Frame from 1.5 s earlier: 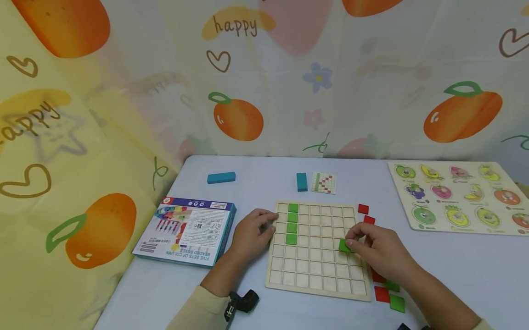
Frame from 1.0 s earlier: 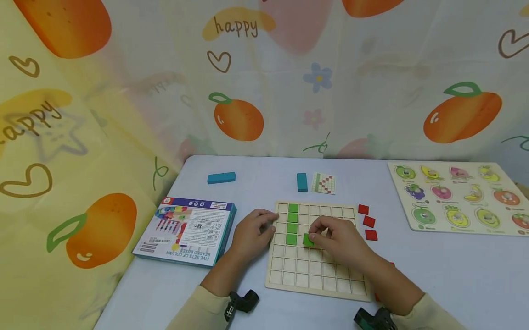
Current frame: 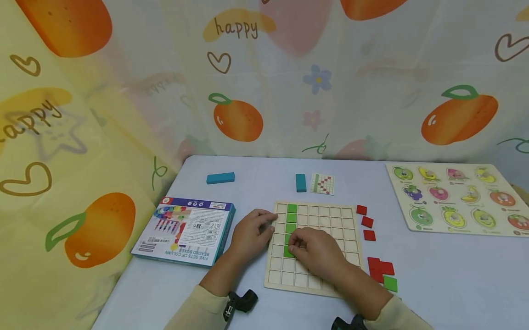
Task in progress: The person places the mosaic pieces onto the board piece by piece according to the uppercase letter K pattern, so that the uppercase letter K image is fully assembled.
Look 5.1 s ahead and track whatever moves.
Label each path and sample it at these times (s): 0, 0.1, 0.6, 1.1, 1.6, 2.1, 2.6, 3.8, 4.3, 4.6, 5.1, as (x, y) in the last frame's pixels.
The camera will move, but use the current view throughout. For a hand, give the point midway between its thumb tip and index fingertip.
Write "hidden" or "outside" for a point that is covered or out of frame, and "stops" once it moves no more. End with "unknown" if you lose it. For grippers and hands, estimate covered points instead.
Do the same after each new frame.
green square tile: (390, 284) (390, 284) (390, 284) (390, 284) (390, 284) (390, 284) (390, 284) (392, 284) (393, 285) (393, 281) (378, 271)
right hand: (284, 248) (284, 248) (284, 250) (298, 248) (322, 252) (349, 262) (377, 275) (386, 281) (390, 279) (391, 275) (376, 266)

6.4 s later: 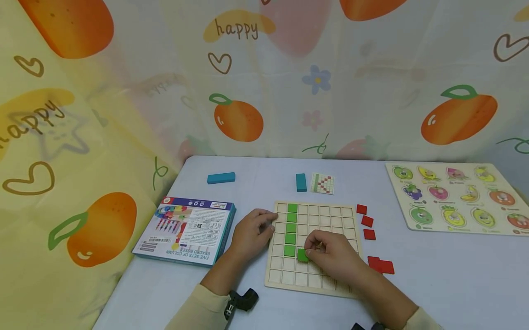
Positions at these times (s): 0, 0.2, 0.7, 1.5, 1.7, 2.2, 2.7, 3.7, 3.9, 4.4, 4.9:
green square tile: (303, 256) (295, 257) (288, 262) stops
right hand: (300, 250) (293, 252) (287, 256) (286, 262) (286, 261) (296, 258) (323, 266) (378, 282) (385, 287) (384, 296) (386, 294)

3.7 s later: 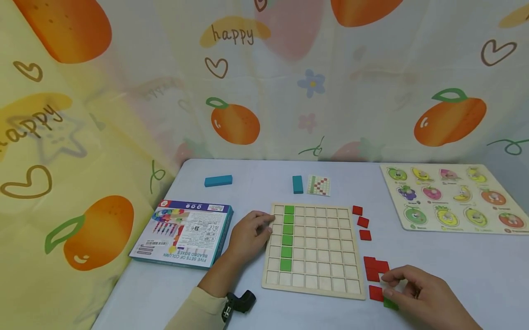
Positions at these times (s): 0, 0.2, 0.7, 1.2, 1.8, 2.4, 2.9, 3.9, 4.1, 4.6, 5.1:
green square tile: (390, 303) (390, 303) (391, 299) (391, 301) (384, 293) (350, 278) (315, 271) (284, 276) stops
right hand: (374, 282) (381, 287) (380, 296) (382, 294) (376, 286) (342, 271) (307, 264) (277, 270) (277, 273) (277, 277) (289, 277)

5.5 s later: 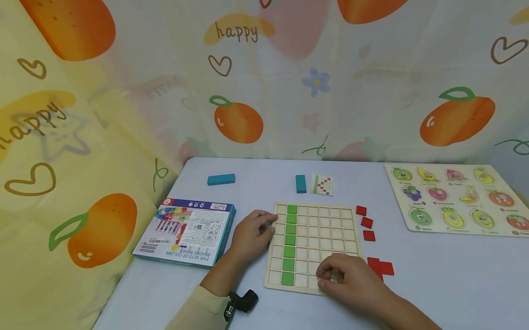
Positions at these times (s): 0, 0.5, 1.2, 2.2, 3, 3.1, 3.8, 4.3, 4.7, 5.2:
red square tile: hidden hidden (379, 293) (380, 296) (374, 273) (371, 269) (352, 235) (341, 216) (335, 210) (335, 212)
right hand: (311, 279) (340, 287) (368, 290) (376, 292) (372, 269) (368, 265) (348, 231) (337, 212) (333, 206) (331, 210)

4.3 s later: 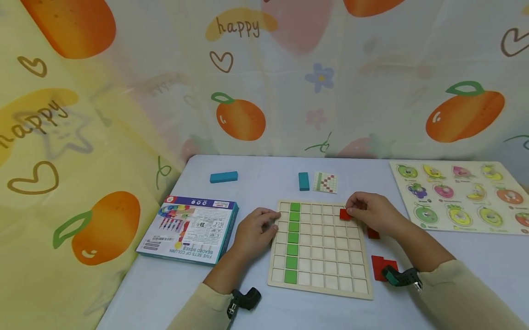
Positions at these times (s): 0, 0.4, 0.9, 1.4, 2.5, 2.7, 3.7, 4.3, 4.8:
red square tile: (378, 261) (378, 261) (378, 261) (378, 261) (378, 261) (378, 261) (376, 260) (376, 257) (377, 249)
right hand: (341, 210) (336, 204) (335, 208) (339, 207) (371, 249) (373, 255) (371, 257) (368, 257) (369, 245)

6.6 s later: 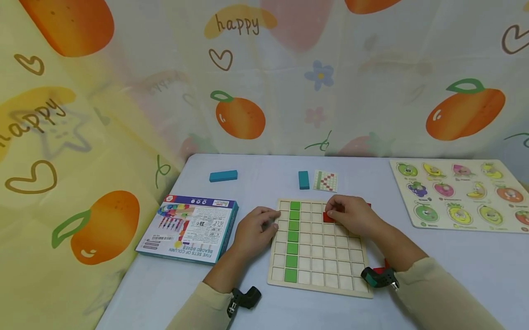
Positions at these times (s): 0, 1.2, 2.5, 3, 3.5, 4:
red square tile: (392, 266) (392, 266) (391, 264) (392, 264) (394, 263) (385, 249)
right hand: (322, 212) (333, 217) (380, 259) (385, 265) (388, 259) (378, 245)

